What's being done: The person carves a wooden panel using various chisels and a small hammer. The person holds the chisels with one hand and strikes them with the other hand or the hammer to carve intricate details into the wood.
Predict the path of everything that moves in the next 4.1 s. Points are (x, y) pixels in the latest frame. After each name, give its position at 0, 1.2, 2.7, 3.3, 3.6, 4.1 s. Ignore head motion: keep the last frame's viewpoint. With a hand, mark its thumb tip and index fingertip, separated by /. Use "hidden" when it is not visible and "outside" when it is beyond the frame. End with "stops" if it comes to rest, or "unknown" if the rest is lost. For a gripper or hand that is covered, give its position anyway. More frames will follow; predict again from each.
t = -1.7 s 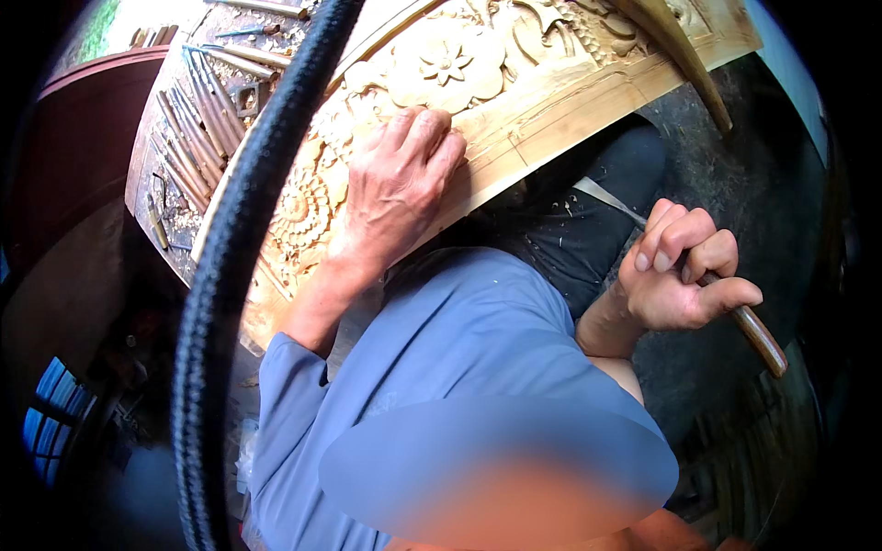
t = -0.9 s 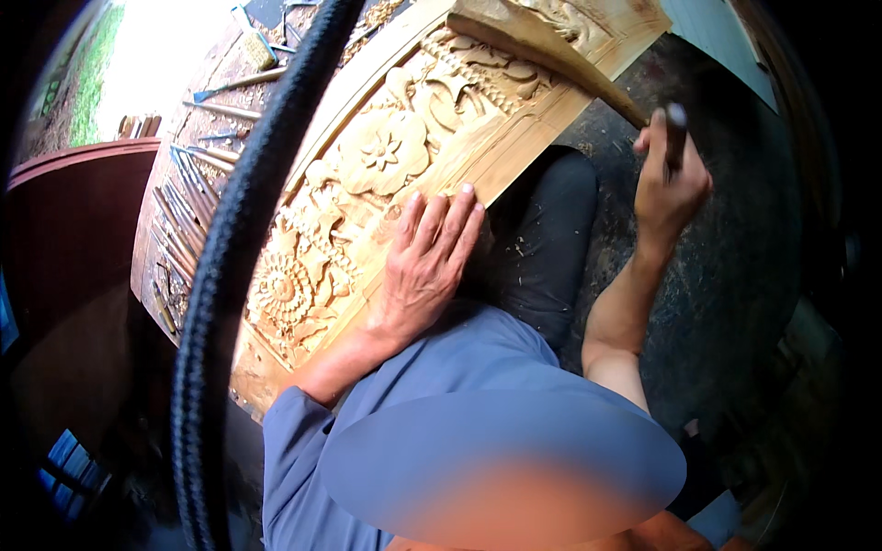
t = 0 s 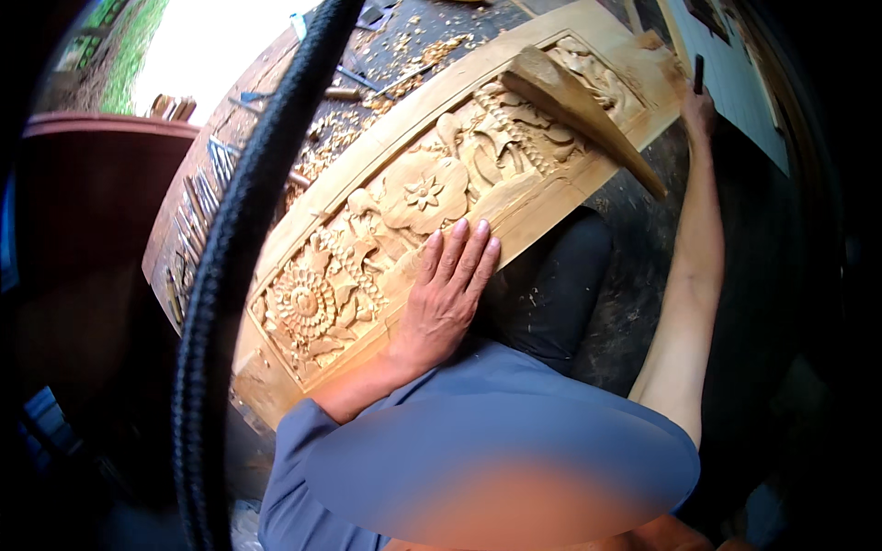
wide flat chisel with wooden handle: (699, 76) (621, 88) (313, 187) (524, 112) (525, 103) (523, 103)
carved wooden panel: (425, 200) (376, 242) (362, 247) (379, 249) (377, 250) (367, 260)
left hand: (472, 286)/(494, 240) (429, 337)/(425, 286) (427, 303)/(389, 237) (242, 361)/(226, 366) (227, 362)/(238, 360) (239, 350)/(233, 355)
right hand: (686, 76)/(690, 81) (538, 45)/(533, 23) (284, 183)/(282, 178) (521, 99)/(498, 92) (534, 94)/(503, 90) (563, 89)/(507, 90)

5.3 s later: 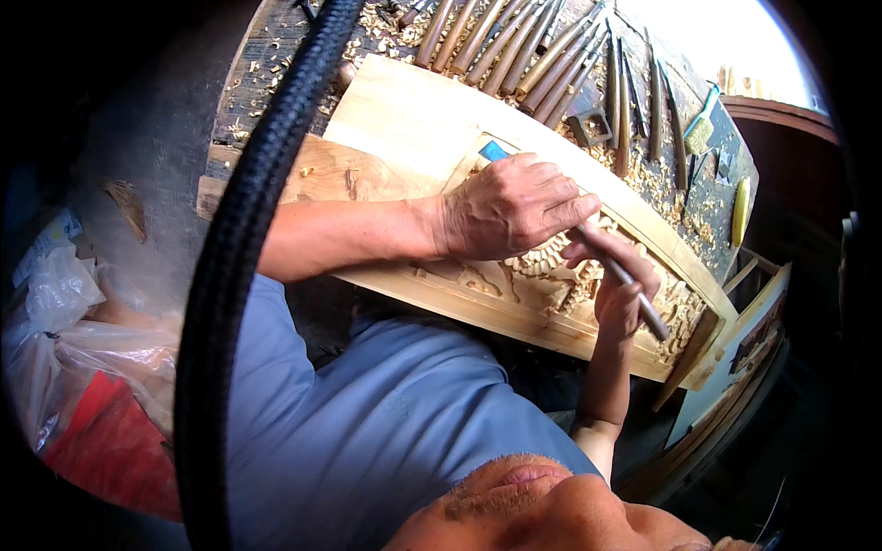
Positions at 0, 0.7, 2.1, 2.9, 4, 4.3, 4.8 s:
wide flat chisel with wooden handle: (586, 240) (592, 205) (631, 232) (633, 230) (625, 235) (623, 234) (615, 230)
left hand: (562, 225)/(598, 203) (558, 205)/(597, 173) (615, 240)/(644, 209) (615, 232)/(650, 211) (621, 265)/(643, 225) (623, 265)/(630, 230) (620, 251)/(614, 228)
right hand: (637, 294)/(582, 228) (633, 204)/(594, 188) (691, 275)/(655, 230) (692, 257)/(668, 228) (685, 257)/(658, 241) (680, 255)/(654, 243) (672, 262)/(641, 246)

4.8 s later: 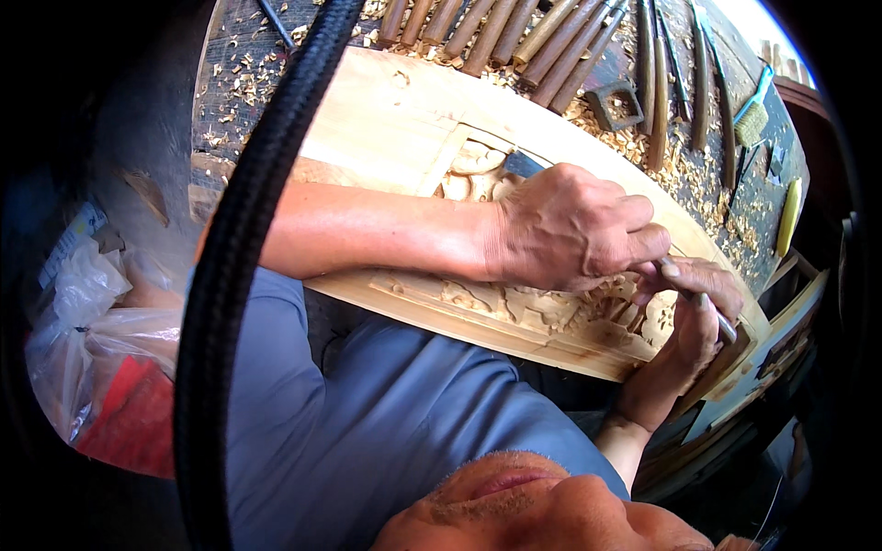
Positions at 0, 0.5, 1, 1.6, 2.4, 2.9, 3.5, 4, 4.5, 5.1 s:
wide flat chisel with wooden handle: (639, 248) (648, 250) (646, 245) (643, 212) (637, 313) (701, 81) (688, 60) (668, 66) (625, 215) (566, 188)
left hand: (643, 274)/(639, 245) (649, 278)/(644, 246) (648, 265)/(637, 237) (657, 231)/(634, 204) (629, 306)/(649, 299) (702, 89)/(714, 105) (680, 79)/(699, 96) (654, 72)/(677, 88) (611, 203)/(638, 210) (546, 182)/(579, 187)
right hand: (703, 306)/(669, 273) (785, 417)/(736, 288) (800, 405)/(745, 290) (826, 345)/(758, 223) (745, 200)/(724, 198) (727, 172)/(716, 191) (720, 165)/(706, 197) (707, 144)/(693, 185) (704, 133)/(688, 174) (721, 145)/(696, 179)

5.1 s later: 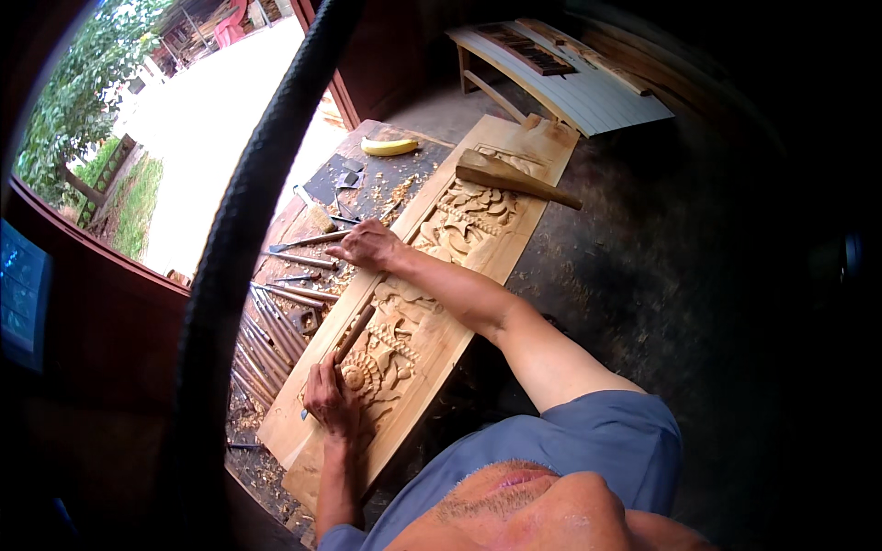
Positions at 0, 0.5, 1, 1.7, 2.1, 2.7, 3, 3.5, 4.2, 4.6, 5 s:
wide flat chisel with wooden handle: (338, 358) (342, 348) (336, 359) (337, 356) (334, 362) (333, 365) (326, 378) (376, 376) (372, 322) (360, 322) (356, 317)
left hand: (336, 367)/(335, 353) (344, 362)/(338, 345) (334, 370)/(331, 357) (338, 366)/(334, 356) (334, 371)/(330, 361) (333, 373)/(328, 360) (346, 370)/(334, 360) (389, 375)/(371, 370) (373, 325)/(359, 306) (371, 323)/(352, 304) (363, 318)/(350, 298)
right hand: (326, 252)/(360, 258) (346, 248)/(370, 250) (340, 258)/(362, 257) (524, 347)/(533, 349) (548, 370)/(558, 372) (519, 353)/(526, 357) (529, 363)/(536, 360) (420, 335)/(398, 325) (406, 293)/(378, 298) (384, 292)/(356, 300) (376, 288)/(349, 297)

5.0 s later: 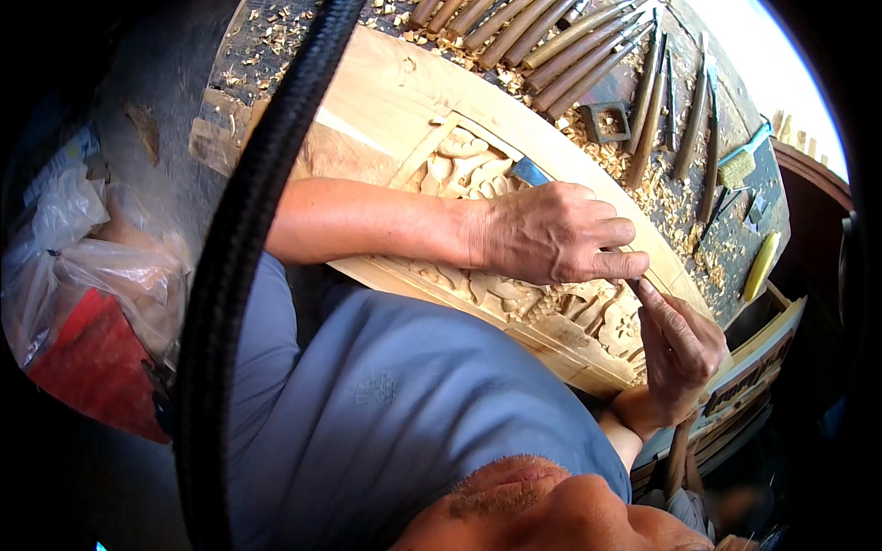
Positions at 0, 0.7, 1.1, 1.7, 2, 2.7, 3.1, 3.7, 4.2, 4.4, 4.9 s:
wide flat chisel with wooden handle: (611, 252) (609, 254) (604, 247) (598, 241) (581, 222) (603, 247) (599, 243) (574, 216) (598, 246) (590, 240) (584, 231)
left hand: (606, 264)/(644, 264) (606, 274)/(643, 268) (609, 289)/(631, 260) (608, 288)/(608, 254) (603, 270)/(594, 238) (598, 314)/(645, 265) (605, 300)/(626, 260) (618, 263)/(589, 232) (608, 310)/(632, 265) (608, 299)/(617, 256) (622, 287)/(590, 243)
right hand: (640, 307)/(647, 279) (640, 306)/(651, 288) (641, 295)/(649, 282) (635, 288)/(644, 278) (622, 270)/(628, 257) (637, 300)/(648, 280) (635, 294)/(645, 274) (613, 270)/(621, 254) (632, 292)/(642, 276) (628, 287)/(636, 272) (617, 276)/(628, 269)

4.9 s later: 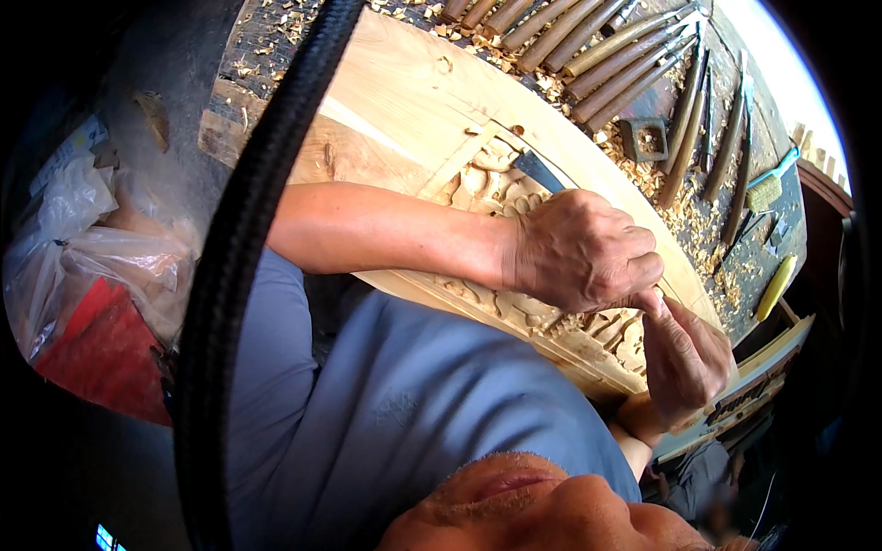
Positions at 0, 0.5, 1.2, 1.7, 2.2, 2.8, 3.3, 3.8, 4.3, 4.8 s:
wide flat chisel with wooden handle: (616, 253) (626, 263) (620, 252) (634, 265) (628, 260) (608, 238) (634, 266) (627, 256) stops
left hand: (648, 314)/(621, 267) (627, 345)/(653, 284) (647, 325)/(631, 268) (625, 348)/(673, 291) (638, 334)/(658, 284) (639, 282)/(632, 264) (640, 316)/(690, 294) (640, 318)/(673, 281) (649, 323)/(646, 272) (640, 335)/(670, 279)
right hand: (643, 302)/(656, 297) (656, 316)/(667, 295) (652, 301)/(662, 283) (661, 325)/(672, 299) (663, 315)/(676, 294) (646, 289)/(656, 270) (663, 317)/(674, 296) (657, 305)/(668, 290) (649, 297)/(663, 285) (654, 306)/(668, 287)

